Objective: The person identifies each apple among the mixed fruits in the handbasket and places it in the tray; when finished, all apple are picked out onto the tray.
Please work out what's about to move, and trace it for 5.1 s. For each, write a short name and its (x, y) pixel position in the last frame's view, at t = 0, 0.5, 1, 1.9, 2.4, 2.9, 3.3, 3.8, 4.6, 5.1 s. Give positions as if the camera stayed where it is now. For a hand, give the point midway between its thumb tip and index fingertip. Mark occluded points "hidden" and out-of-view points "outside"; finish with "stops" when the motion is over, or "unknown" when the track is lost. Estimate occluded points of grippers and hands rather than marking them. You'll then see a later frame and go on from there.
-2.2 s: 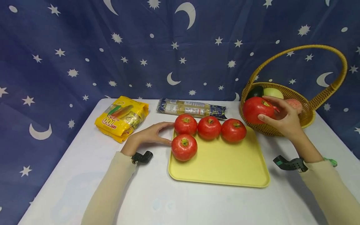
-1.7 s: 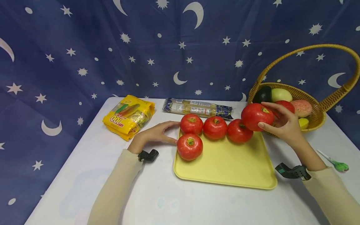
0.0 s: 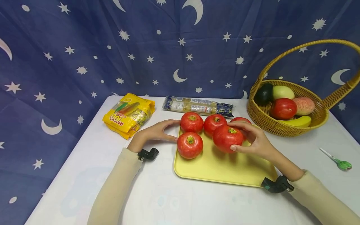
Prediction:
red apple: (228, 139) (223, 144) (221, 150) (219, 149) stops
right hand: (229, 136) (224, 142) (221, 148) (220, 149) (221, 148) (224, 146) (236, 138) (249, 132) (271, 121) (280, 114)

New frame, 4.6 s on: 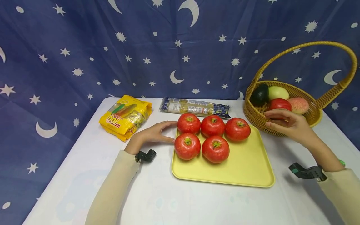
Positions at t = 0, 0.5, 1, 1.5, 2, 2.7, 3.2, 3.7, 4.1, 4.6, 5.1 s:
right hand: (267, 121) (276, 114) (280, 109) (279, 105) (277, 105) (276, 107) (275, 109) (276, 109) (278, 106) (279, 105) (283, 101)

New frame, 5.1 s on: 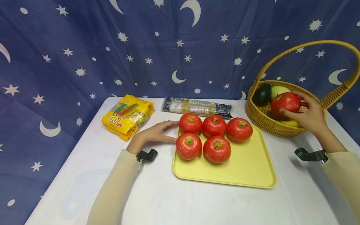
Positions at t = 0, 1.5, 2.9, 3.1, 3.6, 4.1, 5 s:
red apple: (286, 105) (288, 105) (272, 130) (270, 133) (263, 143) (256, 150) hidden
right hand: (286, 101) (292, 103) (279, 129) (277, 133) (268, 142) (262, 149) unknown

